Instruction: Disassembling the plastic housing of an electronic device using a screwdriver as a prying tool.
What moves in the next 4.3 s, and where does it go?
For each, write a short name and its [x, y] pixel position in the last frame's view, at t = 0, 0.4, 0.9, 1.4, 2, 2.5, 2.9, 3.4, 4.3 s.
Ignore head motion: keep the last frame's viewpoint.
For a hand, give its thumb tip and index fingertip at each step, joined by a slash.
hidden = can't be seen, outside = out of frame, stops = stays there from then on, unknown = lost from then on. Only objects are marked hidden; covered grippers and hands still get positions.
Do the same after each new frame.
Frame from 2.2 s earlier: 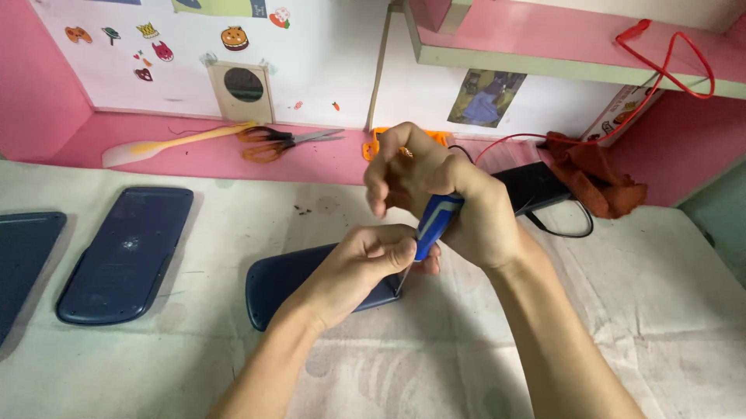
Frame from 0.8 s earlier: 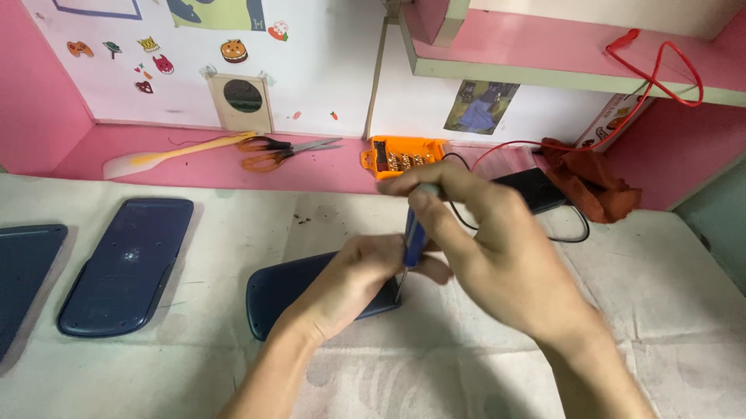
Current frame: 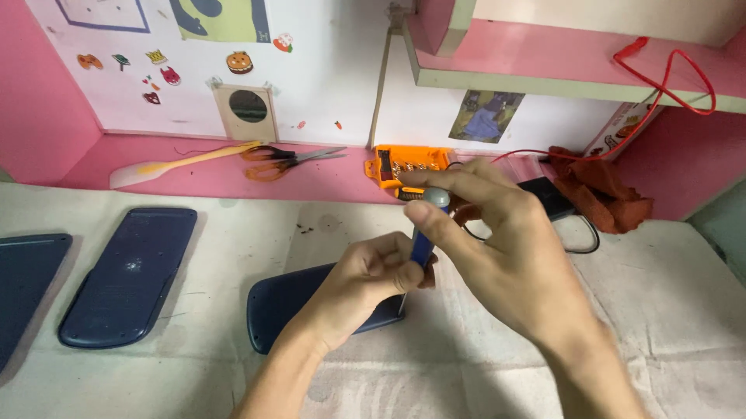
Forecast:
blue and gray screwdriver: [422, 246] [413, 242] [422, 247] [415, 243] [416, 242] [429, 241] [482, 257] [485, 260] [497, 244]
dark blue calculator housing: [324, 305] [324, 305] [324, 305] [324, 305] [324, 305] [324, 305] [324, 305] [336, 305] [361, 304]
left hand: [425, 268]/[418, 274] [406, 243]/[433, 259] [422, 257]/[431, 279] [410, 249]/[438, 276] [406, 244]/[438, 255] [420, 246]/[445, 251] [397, 234]/[413, 213] [385, 367]/[364, 275] [417, 266]/[389, 247]
right hand: [412, 207]/[399, 175] [427, 201]/[400, 182] [425, 208]/[402, 182] [412, 219]/[401, 181] [427, 205]/[403, 174] [443, 199]/[428, 171] [491, 194]/[476, 197] [466, 218]/[465, 216] [530, 197]/[509, 191]

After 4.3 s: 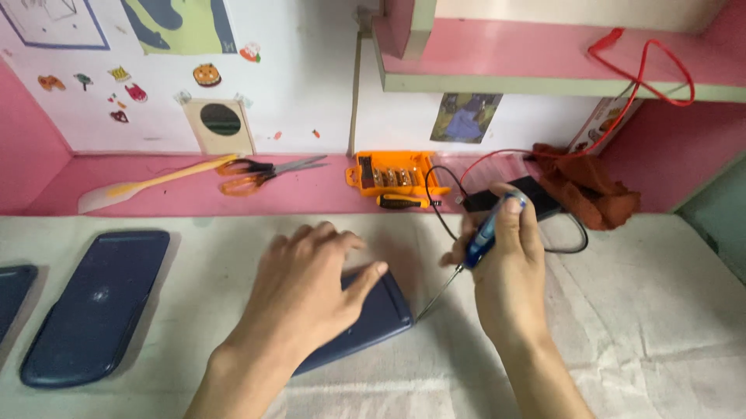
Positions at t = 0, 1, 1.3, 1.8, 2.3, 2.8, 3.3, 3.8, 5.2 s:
blue and gray screwdriver: [477, 249] [483, 244] [482, 249] [481, 253] [486, 252] [486, 252] [456, 257] [430, 269] [437, 255]
left hand: [394, 277]/[367, 257] [406, 328]/[404, 286] [402, 327]/[411, 308] [406, 326]/[413, 298] [403, 324]/[411, 301] [405, 325]/[413, 298] [417, 313]/[427, 296] [420, 285]/[433, 304] [425, 300]/[427, 299]
right hand: [507, 199]/[486, 193] [539, 199]/[493, 227] [534, 206]/[488, 238] [541, 211]/[491, 240] [547, 212]/[496, 240] [544, 213]/[494, 240] [501, 217]/[456, 220] [468, 223]/[432, 257] [473, 213]/[437, 198]

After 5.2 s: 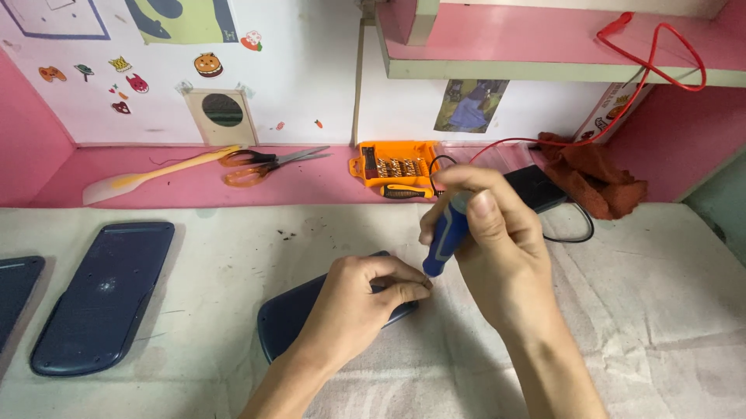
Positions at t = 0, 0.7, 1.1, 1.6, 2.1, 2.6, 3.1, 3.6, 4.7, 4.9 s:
left hand: [431, 291]/[432, 290] [433, 291]/[439, 291] [426, 287]/[436, 294] [430, 294]/[434, 292] [435, 296]/[417, 299] [423, 285]/[434, 291] [430, 293]/[430, 293] [429, 288]/[438, 297] [435, 291]/[414, 299] [432, 286]/[429, 289]
right hand: [481, 201]/[444, 186] [484, 198]/[442, 198] [477, 207]/[448, 210] [466, 215]/[449, 212] [455, 218]/[435, 206] [484, 204]/[443, 181] [468, 213]/[429, 196] [479, 203]/[439, 188] [435, 225]/[436, 193] [445, 217]/[445, 165]

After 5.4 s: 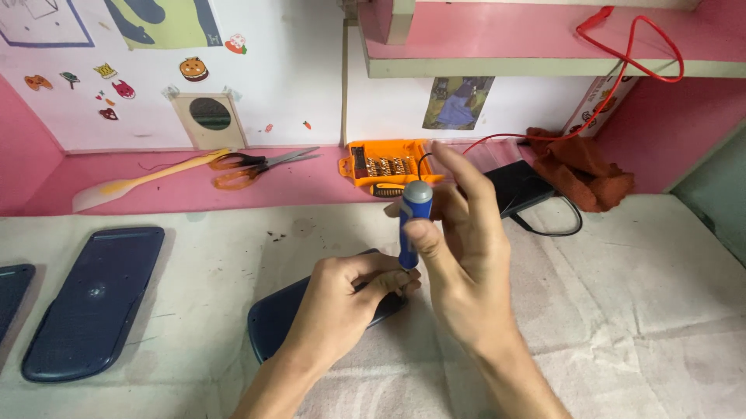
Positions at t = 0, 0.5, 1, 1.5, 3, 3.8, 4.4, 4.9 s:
left hand: [411, 273]/[416, 288] [413, 274]/[405, 285] [414, 274]/[422, 278] [421, 279]/[411, 290] [412, 274]/[425, 277] [425, 285]/[405, 292] [411, 274]/[421, 281] [416, 281]/[412, 289]
right hand: [415, 224]/[434, 158] [421, 222]/[413, 170] [429, 212]/[418, 161] [415, 229]/[411, 179] [422, 214]/[424, 154] [400, 226]/[415, 163] [418, 212]/[437, 156] [410, 217]/[430, 156]

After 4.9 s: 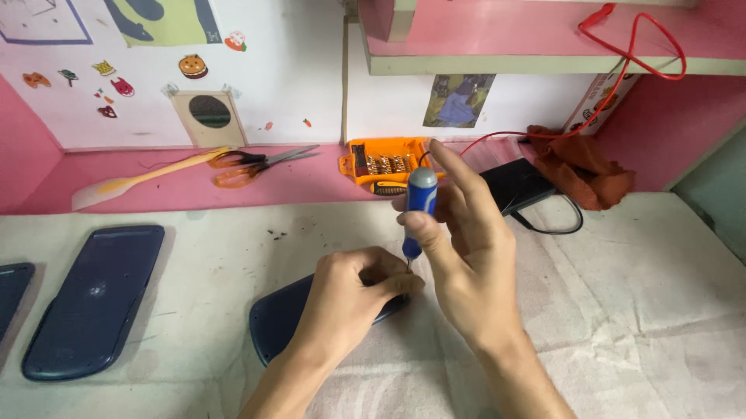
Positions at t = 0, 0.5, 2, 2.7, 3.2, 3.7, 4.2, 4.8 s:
left hand: [418, 280]/[414, 288] [415, 274]/[420, 288] [423, 280]/[406, 285] [416, 279]/[425, 282] [409, 277]/[418, 285] [411, 282]/[410, 290] [427, 288]/[399, 293] [418, 284]/[413, 285]
right hand: [412, 216]/[432, 155] [418, 215]/[428, 163] [418, 221]/[400, 195] [418, 220]/[408, 185] [421, 217]/[412, 188] [418, 220]/[407, 200] [401, 232]/[404, 192] [412, 228]/[421, 183]

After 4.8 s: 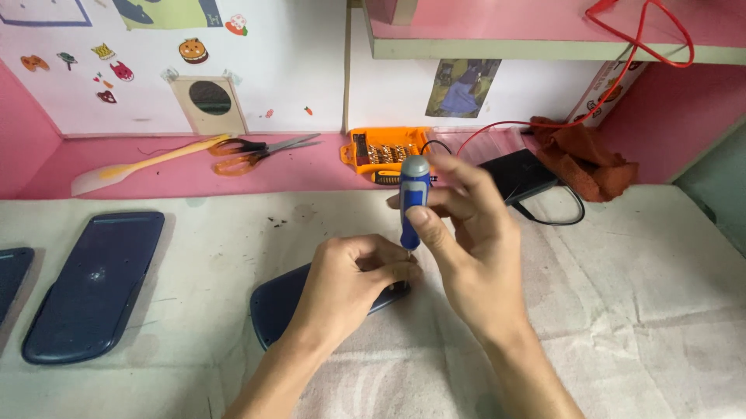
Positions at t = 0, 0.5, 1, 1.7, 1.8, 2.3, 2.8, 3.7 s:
blue and gray screwdriver: [411, 216] [420, 212] [418, 214] [505, 216] [503, 219] [506, 220] [486, 219] [399, 252]
dark blue calculator housing: [329, 290] [328, 289] [329, 292] [331, 295] [330, 300] [331, 329] [349, 330] [345, 304]
left hand: [419, 269]/[414, 271] [414, 263]/[425, 267] [417, 267]/[418, 268] [353, 338]/[306, 257] [348, 344]/[308, 266] [334, 382]/[318, 281] [306, 362]/[257, 276] [288, 375]/[304, 302]
right hand: [414, 210]/[424, 166] [420, 204]/[412, 177] [411, 213]/[427, 180] [515, 175]/[497, 173] [514, 175]/[497, 173] [517, 177]/[499, 177] [466, 187]/[458, 188] [368, 245]/[381, 268]

